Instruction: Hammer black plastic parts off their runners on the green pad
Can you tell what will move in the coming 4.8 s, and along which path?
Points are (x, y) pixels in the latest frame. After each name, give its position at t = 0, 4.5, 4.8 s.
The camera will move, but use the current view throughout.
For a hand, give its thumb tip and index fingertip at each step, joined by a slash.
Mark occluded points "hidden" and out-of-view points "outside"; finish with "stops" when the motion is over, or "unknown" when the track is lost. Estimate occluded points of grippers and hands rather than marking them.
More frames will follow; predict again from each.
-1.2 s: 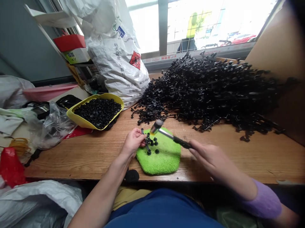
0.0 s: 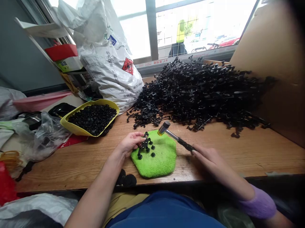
small hammer with yellow tip: (178, 139) (210, 140) (204, 145)
black plastic runner: hidden (132, 134) (130, 140)
left hand: (148, 139)/(147, 137) (133, 131)/(135, 130) (130, 144)/(130, 144)
right hand: (196, 152)/(187, 153) (220, 156)/(227, 170) (215, 159)/(214, 164)

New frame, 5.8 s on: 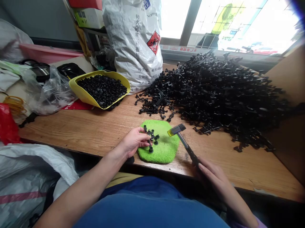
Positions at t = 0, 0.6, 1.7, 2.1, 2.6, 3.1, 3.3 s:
small hammer with yellow tip: (187, 146) (186, 145) (183, 144) (183, 142) (187, 136) (176, 140) (188, 134)
right hand: (200, 164)/(191, 161) (199, 164)/(193, 165) (198, 162)/(190, 162) (198, 159)/(191, 162) (200, 154)/(195, 159) (194, 155)/(189, 153) (197, 153)/(190, 151)

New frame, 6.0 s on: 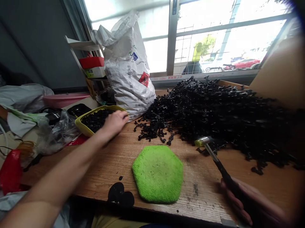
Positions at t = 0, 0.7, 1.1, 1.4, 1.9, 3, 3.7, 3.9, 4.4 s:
small hammer with yellow tip: hidden (218, 164) (219, 164) (221, 165) (222, 165) (227, 164) (232, 162) stops
handful of small black plastic parts: hidden (159, 159) (160, 162) (160, 168) (166, 169) (159, 167) stops
left hand: (129, 118)/(127, 118) (171, 176)/(169, 168) (177, 196)/(184, 173) (157, 169)/(161, 149) (173, 197)/(172, 159) (180, 147)/(179, 146) (161, 148)/(163, 149) (165, 166)/(167, 171) (159, 160)/(160, 161)

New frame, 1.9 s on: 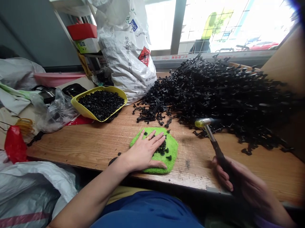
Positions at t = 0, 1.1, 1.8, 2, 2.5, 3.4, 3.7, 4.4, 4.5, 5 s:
small hammer with yellow tip: (215, 144) (220, 144) (225, 142) (223, 142) (224, 143) (224, 143) (224, 142) (226, 141) (226, 142) (219, 144)
handful of small black plastic parts: (162, 148) (155, 146) stops
black plastic runner: hidden hidden hidden hidden hidden hidden hidden (158, 108) (155, 108) (124, 133)
left hand: (166, 169)/(168, 139) (176, 128)/(176, 127) (158, 126)/(160, 128) (160, 143)/(162, 148) (155, 139)/(156, 140) (139, 153)/(138, 158) (140, 139)/(138, 140) (159, 112)/(156, 109) (156, 112)/(155, 109) (125, 135)/(126, 132)
right hand: (229, 162)/(215, 162) (233, 161)/(222, 162) (234, 162)/(224, 160) (230, 162)/(222, 161) (228, 164)/(221, 160) (229, 162)/(221, 159) (231, 162)/(222, 160) (232, 161)/(222, 159) (233, 162)/(223, 160) (221, 161)/(214, 159)

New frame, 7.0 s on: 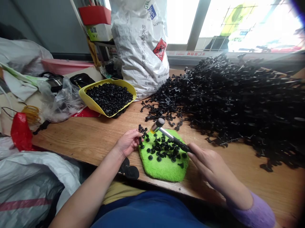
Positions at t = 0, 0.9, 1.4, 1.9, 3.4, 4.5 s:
small hammer with yellow tip: (174, 139) (174, 135) (181, 139) (180, 141) (174, 137) (183, 138)
black plastic runner: (143, 135) (143, 135) (142, 134) (143, 135) (143, 134) (151, 132)
left hand: (143, 135)/(142, 133) (144, 135)/(142, 134) (144, 133)/(144, 130) (147, 133)/(145, 131) (148, 133)/(147, 130) (156, 133)/(156, 133)
right hand: (190, 154)/(187, 155) (188, 151)/(185, 152) (195, 156)/(191, 158) (194, 159)/(190, 160) (187, 153)/(186, 157) (199, 154)/(193, 155)

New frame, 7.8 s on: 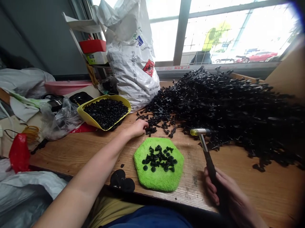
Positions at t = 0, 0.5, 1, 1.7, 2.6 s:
black plastic runner: (148, 129) (135, 126) (116, 127) (115, 150) (128, 160)
left hand: (143, 130)/(148, 129) (131, 127)/(136, 126) (116, 130)/(116, 126) (125, 152)/(127, 151) (131, 163)/(131, 156)

